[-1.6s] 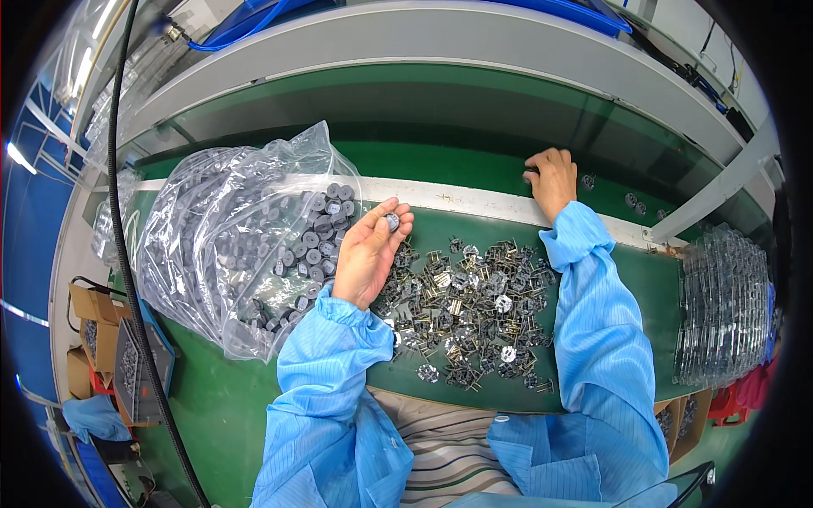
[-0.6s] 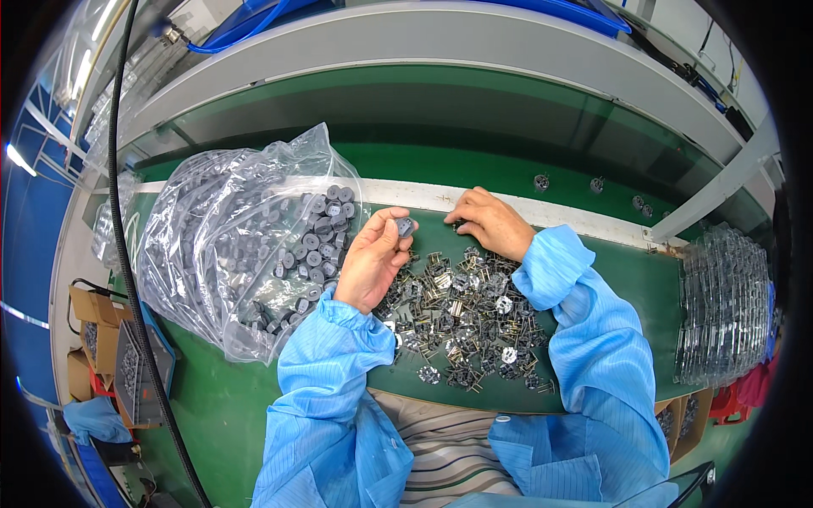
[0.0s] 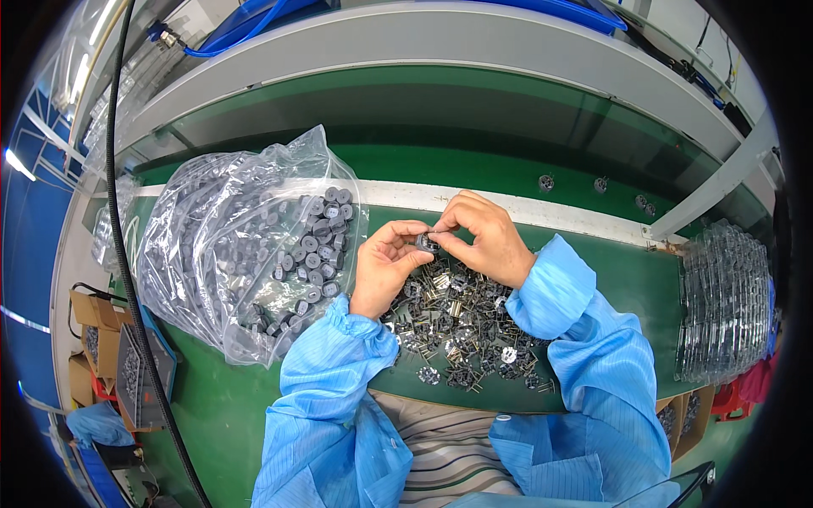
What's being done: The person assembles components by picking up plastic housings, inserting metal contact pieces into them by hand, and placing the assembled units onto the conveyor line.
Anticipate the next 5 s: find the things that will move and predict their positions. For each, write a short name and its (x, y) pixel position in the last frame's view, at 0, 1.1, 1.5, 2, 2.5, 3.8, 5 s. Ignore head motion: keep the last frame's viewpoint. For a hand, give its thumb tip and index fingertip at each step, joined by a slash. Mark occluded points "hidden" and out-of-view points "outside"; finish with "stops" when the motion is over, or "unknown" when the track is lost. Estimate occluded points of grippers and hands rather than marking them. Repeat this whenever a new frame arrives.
round gray plastic housing: (424, 243) (472, 184) (522, 182) (584, 182) stops
round gray plastic housing: hidden hidden hidden (339, 207) (340, 225) (421, 257) (430, 249)
metal contact piece: hidden hidden hidden (444, 233) (454, 231) (430, 251) (431, 248)
left hand: (428, 256)/(424, 227) (399, 237)/(384, 209) (348, 229)/(342, 220) (332, 205)/(332, 201) (362, 213)/(360, 204) (434, 262)/(439, 239) (429, 259)/(424, 235)
right hand: (437, 239)/(449, 231) (486, 185)/(486, 177) (521, 171)/(521, 162) (447, 232)/(448, 228) (460, 225)/(459, 220) (442, 250)/(452, 241) (433, 250)/(431, 241)

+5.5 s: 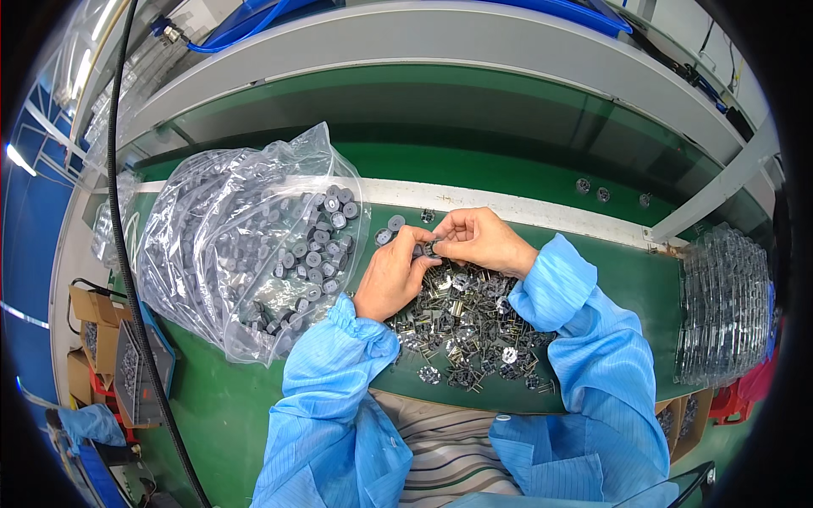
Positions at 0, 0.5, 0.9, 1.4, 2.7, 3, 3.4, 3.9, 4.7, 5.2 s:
round gray plastic housing: (428, 249) (450, 204) (504, 183) (572, 157) stops
round gray plastic housing: (417, 251) (390, 231) (368, 216) (403, 216) (421, 223) (420, 225) (418, 224) (417, 221) (426, 219) hidden
metal contact piece: (427, 216) (427, 216) (427, 216) (431, 219) (417, 233) (417, 236) (415, 236) (414, 233) hidden hidden
left hand: (433, 259)/(426, 237) (410, 239)/(404, 221) (390, 227)/(388, 196) (413, 239)/(407, 212) (413, 248)/(408, 220) (414, 250)/(412, 224) (414, 248)/(409, 223) (415, 247)/(406, 218) (412, 244)/(396, 214) (382, 231)/(386, 215)
right hand: (436, 251)/(434, 244) (464, 208)/(462, 199) (511, 167)/(515, 160) (436, 221)/(443, 213) (425, 236)/(434, 227) (427, 236)/(433, 225) (426, 237)/(435, 227) (425, 237)/(435, 228) (426, 223)/(432, 207) (516, 160)/(518, 154)

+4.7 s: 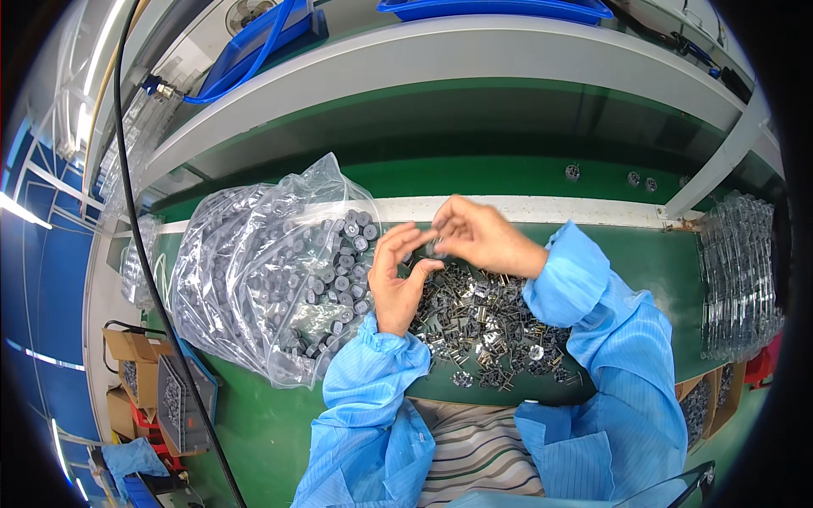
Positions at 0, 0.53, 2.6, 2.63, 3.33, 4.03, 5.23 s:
round gray plastic housing: (434, 249) hidden (551, 171) stops
round gray plastic housing: hidden (408, 242) (432, 262) (432, 262) (427, 257) (489, 176) (566, 175)
round gray plastic housing: hidden hidden (417, 269) (417, 269) (411, 264) hidden (401, 243)
left hand: (431, 258)/(412, 232) (402, 247)/(404, 231) (444, 268)/(442, 243) (444, 268)/(442, 244) (444, 262)/(431, 245) (398, 239)/(399, 238) (405, 241)/(423, 226)
right hand: (442, 237)/(446, 221) (523, 158)/(523, 152) (446, 252)/(449, 243) (446, 253)/(449, 243) (442, 251)/(444, 240) (498, 176)/(500, 172) (455, 233)/(451, 226)

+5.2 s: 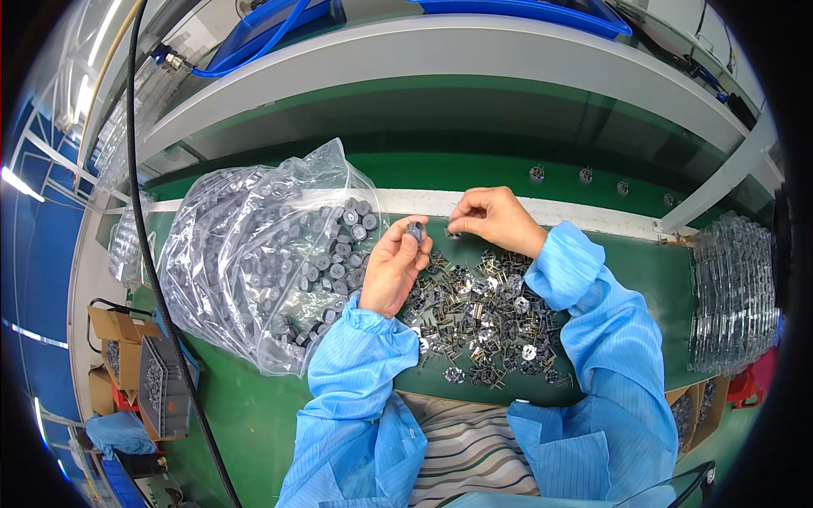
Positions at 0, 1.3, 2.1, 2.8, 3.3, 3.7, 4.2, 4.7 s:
round gray plastic housing: (414, 231) (527, 169) (551, 174) stops
round gray plastic housing: hidden hidden hidden (405, 218) (430, 238) (394, 254) (434, 245) (440, 248)
round gray plastic housing: hidden hidden hidden (384, 230) (410, 240) (412, 243) (414, 247) (416, 250)
left hand: (406, 233)/(424, 219) (374, 237)/(360, 220) (366, 242)/(358, 232) (394, 225)/(393, 211) (429, 244)/(416, 217) (418, 227)/(423, 241) (434, 249)/(438, 225) (438, 254)/(434, 232)
right hand: (455, 229)/(452, 221) (523, 168)/(524, 160) (453, 240)/(453, 236) (458, 218)/(464, 215) (445, 230)/(448, 226) (448, 254)/(444, 246) (443, 243)/(444, 243) (439, 242)/(441, 233)

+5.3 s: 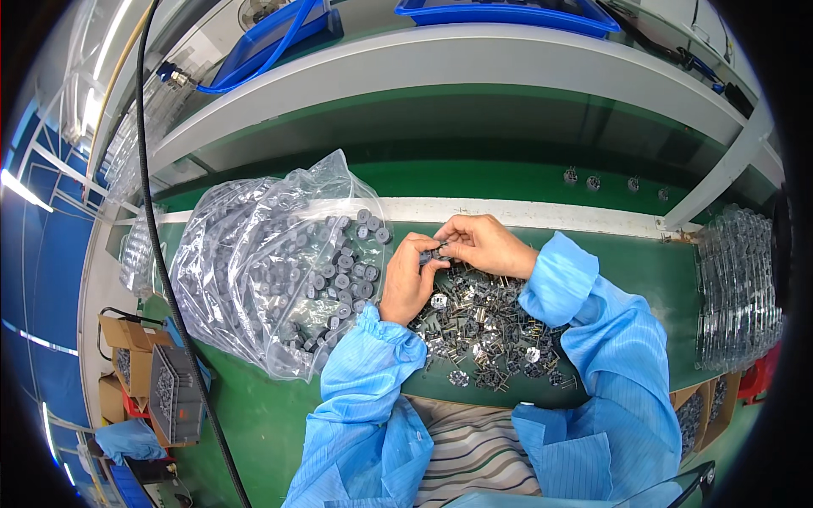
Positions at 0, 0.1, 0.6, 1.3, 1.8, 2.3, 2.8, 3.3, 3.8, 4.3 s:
round gray plastic housing: (440, 251) (446, 240) (485, 217) (538, 185) stops
round gray plastic housing: (426, 257) (417, 257) (406, 238) (425, 243) (432, 251) (439, 255) (488, 218) (535, 179) stops
round gray plastic housing: hidden hidden hidden hidden hidden hidden hidden hidden (383, 224) (433, 242)
round gray plastic housing: hidden hidden hidden hidden hidden hidden hidden hidden (381, 240) (415, 254)
left hand: (440, 259)/(430, 245) (432, 252)/(420, 244) (412, 245)/(406, 219) (431, 254)/(422, 226) (440, 261)/(433, 240) (444, 261)/(432, 240) (392, 249)/(384, 231) (389, 249)/(377, 233) (366, 227)/(371, 218) (434, 252)/(433, 235)
right hand: (444, 250)/(440, 239) (453, 236)/(449, 227) (489, 211)/(474, 200) (457, 246)/(463, 237) (444, 246)/(451, 239) (442, 250)/(441, 240) (512, 176)/(509, 168) (456, 253)/(453, 248) (465, 237)/(467, 230) (446, 233)/(448, 229)

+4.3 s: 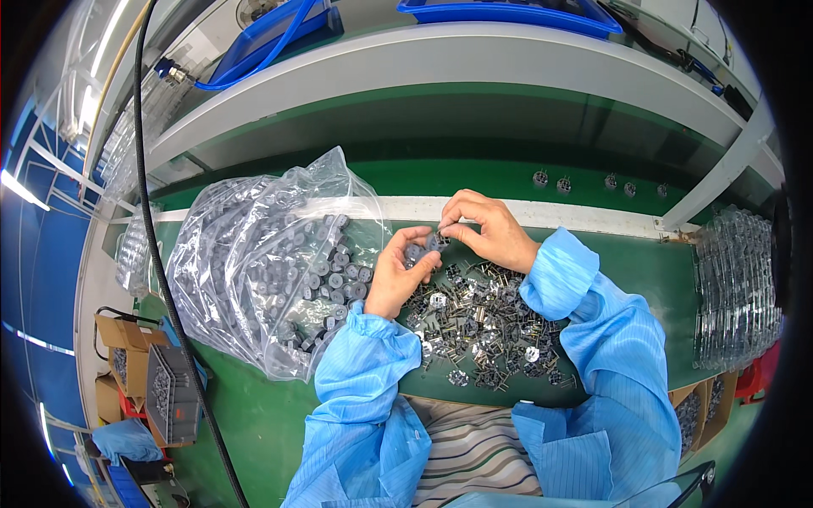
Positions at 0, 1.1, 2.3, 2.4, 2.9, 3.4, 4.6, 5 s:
round gray plastic housing: (433, 241) (439, 258) (435, 253) (434, 251) (434, 252) (531, 173) (547, 177) (547, 177)
round gray plastic housing: (414, 253) hidden (419, 259) (418, 257) (417, 258) (386, 233) (428, 242) (420, 242)
left hand: (434, 251)/(432, 234) (433, 253)/(440, 249) (448, 263)/(442, 236) (445, 262)/(439, 237) (445, 263)/(437, 241) (389, 230)/(389, 215) (431, 255)/(420, 226) (418, 243)/(423, 225)
right hand: (446, 232)/(448, 228) (448, 252)/(451, 244) (440, 253)/(440, 246) (441, 253)/(437, 247) (445, 249)/(440, 231) (527, 173)/(529, 166) (447, 239)/(450, 233) (438, 251)/(440, 243)

